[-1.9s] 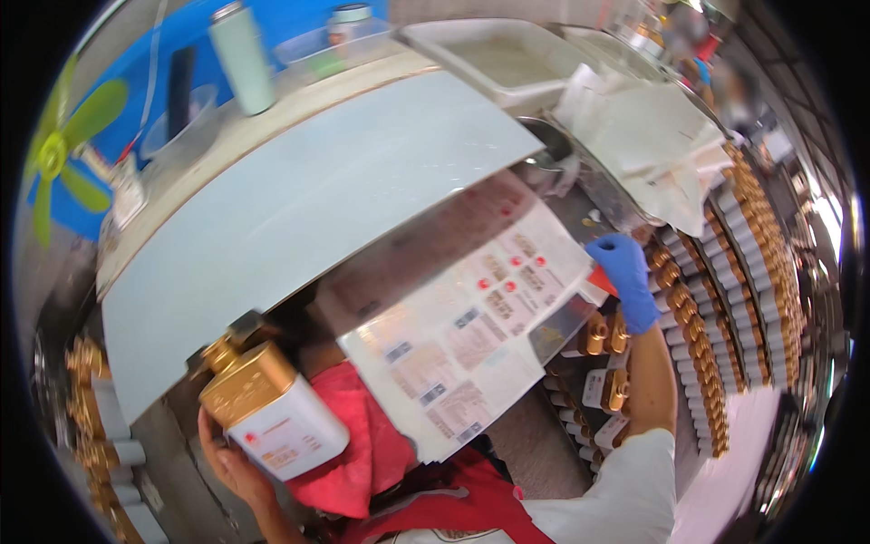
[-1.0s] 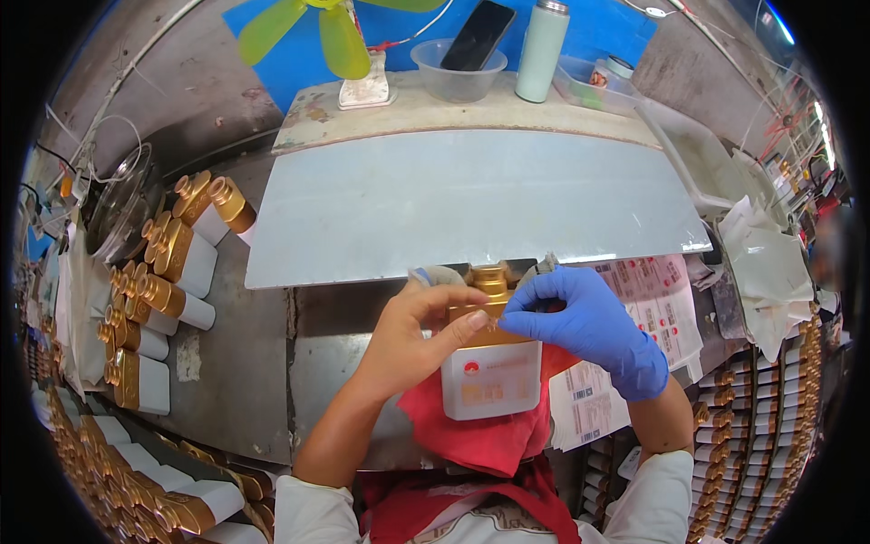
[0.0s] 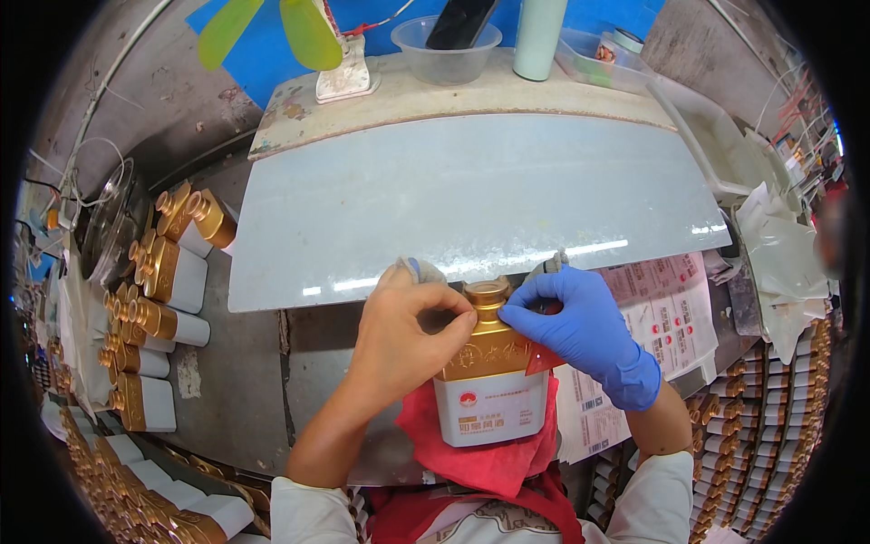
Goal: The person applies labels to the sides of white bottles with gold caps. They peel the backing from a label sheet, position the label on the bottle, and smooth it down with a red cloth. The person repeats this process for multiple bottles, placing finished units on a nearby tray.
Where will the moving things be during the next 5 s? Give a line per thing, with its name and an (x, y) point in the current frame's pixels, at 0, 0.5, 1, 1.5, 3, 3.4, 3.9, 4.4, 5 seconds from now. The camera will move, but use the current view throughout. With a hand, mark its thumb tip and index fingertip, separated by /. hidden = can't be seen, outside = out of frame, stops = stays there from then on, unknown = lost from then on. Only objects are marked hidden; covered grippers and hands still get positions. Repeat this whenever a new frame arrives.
white bottle with gold top: (491, 377) (491, 377) (489, 373) (490, 373) (487, 412) (483, 418) (490, 426) (505, 440) (508, 471)
red scraper card: (542, 359) (542, 359) (544, 360) (544, 359) hidden hidden (614, 444) (625, 473) hidden
left hand: (465, 318)/(460, 313) (461, 317)/(455, 312) (477, 320)/(484, 285) (479, 320)/(483, 290) (477, 388)/(500, 360) (479, 386)/(509, 362) (474, 423)/(517, 393) (475, 445)/(520, 404) (479, 507)/(509, 438)
right hand: (509, 313)/(514, 308) (509, 313)/(516, 305) (510, 312)/(515, 307) (512, 312)/(515, 307) (534, 421)/(529, 408) (534, 433)/(523, 422) (487, 436)/(447, 411) (528, 460)/(473, 452) (532, 473)/(541, 399)

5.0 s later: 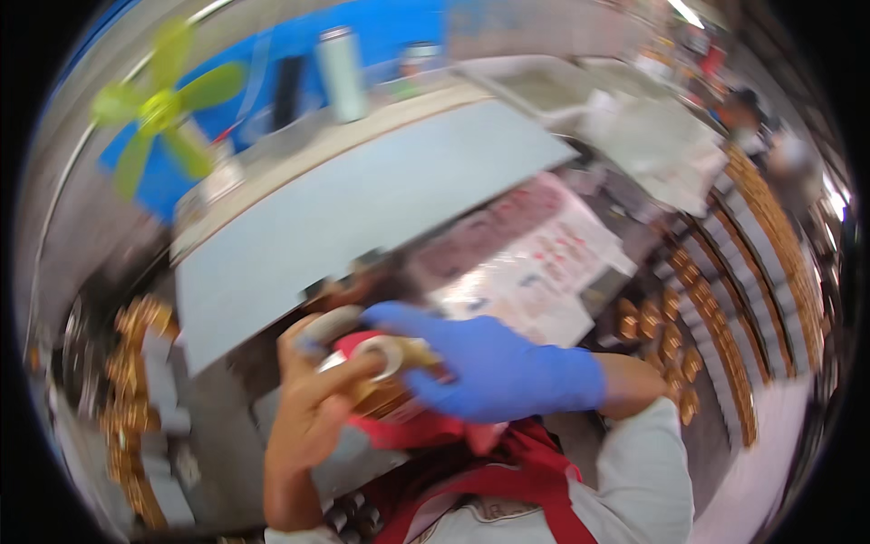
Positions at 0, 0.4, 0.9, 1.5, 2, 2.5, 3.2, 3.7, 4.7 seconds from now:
white bottle with gold top: (387, 381) (395, 397) (646, 380) (663, 452) (663, 431) hidden hidden hidden hidden
white bottle with gold top: (163, 328) (163, 328) (163, 328) (163, 328) (163, 328) (163, 328) (162, 392) (339, 457) (381, 337)
red scraper card: hidden hidden hidden (659, 463) (663, 438) hidden hidden hidden (580, 348)
left hand: (354, 398)/(377, 356) (329, 378)/(329, 340) (330, 328)/(328, 298) (458, 327)/(448, 298) (425, 346)/(426, 327) (199, 363)/(185, 354) (158, 383)/(150, 389) (308, 441)/(297, 411) (376, 375)/(318, 343)
right hand: (416, 381)/(380, 315) (380, 381)/(389, 361) (657, 397)/(656, 388) (675, 447)/(676, 450) (681, 424)/(676, 430) unknown

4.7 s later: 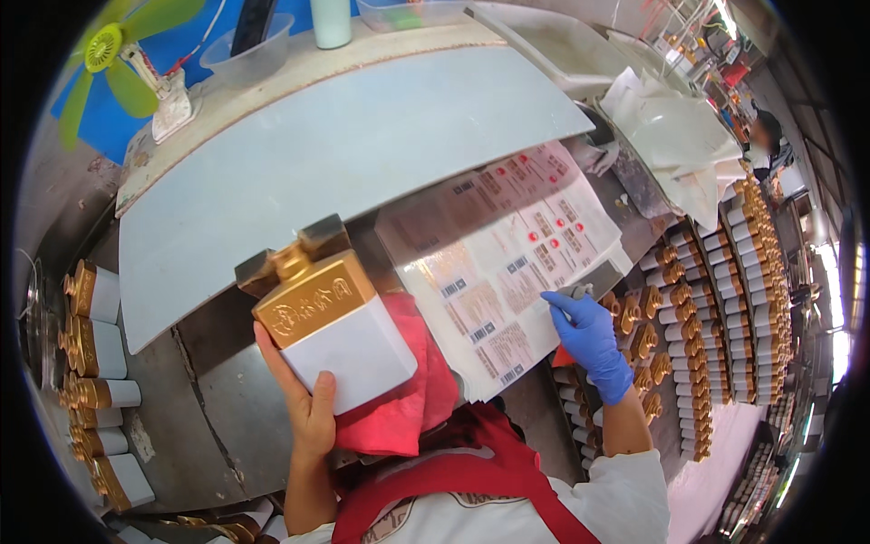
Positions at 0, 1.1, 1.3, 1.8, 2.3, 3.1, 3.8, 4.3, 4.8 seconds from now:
white bottle with gold top: (333, 326) (333, 329) (331, 328) (331, 328) (331, 328) (334, 324) (340, 319) (348, 319) (353, 314)
red scraper card: (563, 356) (555, 395) (504, 464) (411, 380) (410, 358) (418, 370) (432, 367) (431, 380) (416, 376)
clear label with barcode: (506, 355) (542, 360) (445, 437) (353, 377) (354, 363) (356, 355) (369, 354) (365, 359) (377, 356)
left hand: (325, 371)/(259, 324) (324, 372)/(258, 330) (319, 421)/(300, 380) (331, 367)/(318, 368) (313, 356)/(289, 344) (331, 348)/(267, 308) (326, 339)/(256, 296) (337, 306)/(290, 254) unknown
right hand: (555, 312)/(548, 297) (558, 363)/(564, 358) (475, 423)/(482, 418) (375, 347)/(383, 337) (382, 310)/(389, 291) (369, 345)/(383, 267) (394, 325)/(396, 272) (395, 334)/(397, 286) (371, 335)/(384, 275)

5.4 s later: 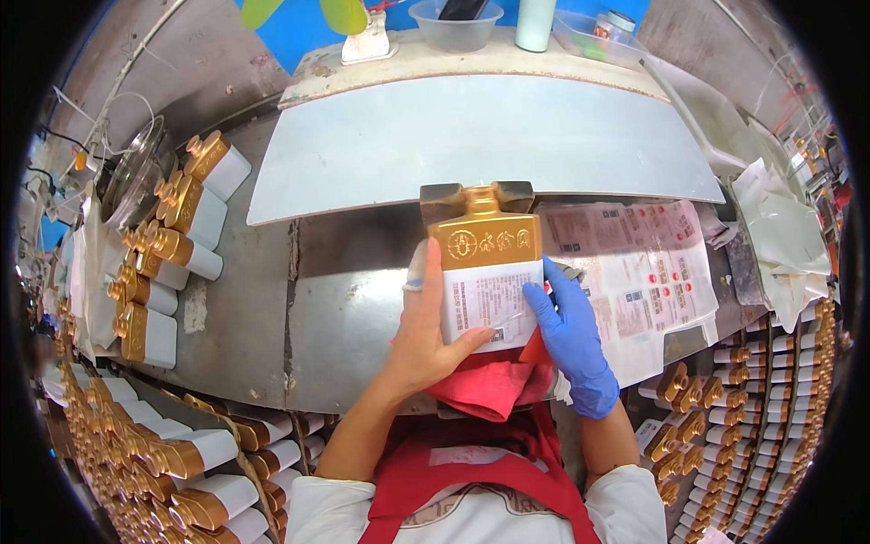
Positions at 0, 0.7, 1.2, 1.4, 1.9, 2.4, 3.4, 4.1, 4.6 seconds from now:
red scraper card: (537, 348) (523, 337) (528, 335) (525, 327) (538, 334) (554, 361) (526, 319) (533, 324) (526, 327)
left hand: (475, 326)/(428, 242) (480, 276)/(416, 220) (485, 289)/(428, 219) (481, 278)/(420, 218) (497, 296)/(422, 219) (486, 314)/(427, 225) (476, 275)/(422, 220) (458, 280)/(425, 223) (472, 290)/(429, 222)
right hand: (526, 290)/(538, 257) (502, 288)/(531, 249) (499, 290)/(530, 247) (499, 280)/(529, 245) (505, 282)/(526, 257) (512, 316)/(528, 264) (491, 282)/(533, 227) (499, 284)/(532, 227) (498, 281)/(530, 230)

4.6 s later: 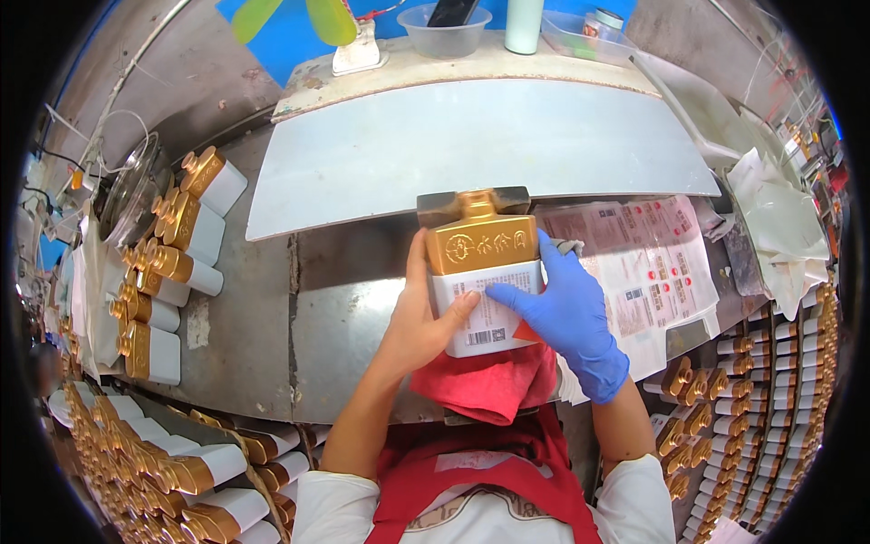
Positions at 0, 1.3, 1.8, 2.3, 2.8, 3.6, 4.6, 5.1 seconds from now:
white bottle with gold top: (485, 276) (483, 277) (483, 276) (488, 281) (492, 278) (523, 294) (454, 294) (436, 298)
red scraper card: (527, 330) (556, 354) (605, 295) (560, 297) (501, 372) (591, 337) (691, 337) (679, 279)
left hand: (473, 297)/(427, 231) (465, 316)/(415, 245) (469, 361)/(428, 269) (479, 359)/(436, 274) (482, 341)/(449, 277) (499, 353)/(521, 317) (454, 358)/(436, 303) (440, 361)/(417, 305)
right hand: (498, 286)/(527, 235) (519, 309)/(526, 263) (597, 295)/(606, 265) (567, 296)/(580, 266) (514, 385)/(498, 384) (585, 282)/(576, 273) (689, 294)/(705, 287) (671, 247)/(693, 243)

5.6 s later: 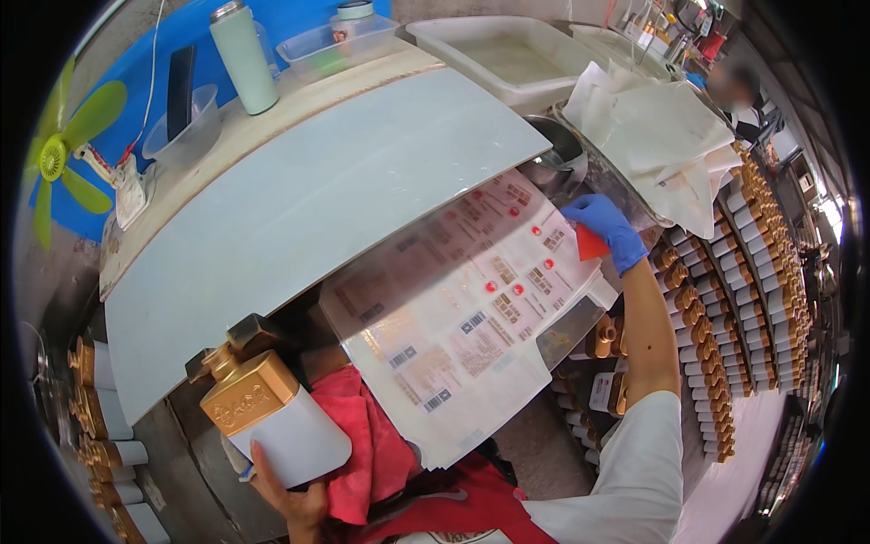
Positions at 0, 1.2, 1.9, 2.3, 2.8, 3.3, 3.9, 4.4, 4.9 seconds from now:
red scraper card: (590, 243) (347, 442) (364, 459) (373, 467) (386, 453) (377, 464) (380, 457) hidden hidden
clear label with red logo: (549, 237) (242, 483) (256, 472) (264, 465) (266, 462) (261, 467) (264, 465) (257, 469) (265, 466)
left hand: (316, 470)/(255, 444) (287, 451)/(236, 408) (269, 435)/(218, 397) (266, 428)/(216, 391) (269, 441)/(219, 393) (258, 431)/(211, 388) (270, 444)/(217, 397) (283, 441)/(257, 404) (288, 451)/(256, 410)
right hand: (564, 215)/(568, 217) (327, 440)/(330, 433) (320, 433)/(333, 368) (317, 432)/(333, 369) (332, 417)/(337, 366) (324, 433)/(329, 363) (325, 429)/(332, 360) (323, 438)/(327, 362) (328, 433)/(330, 361)

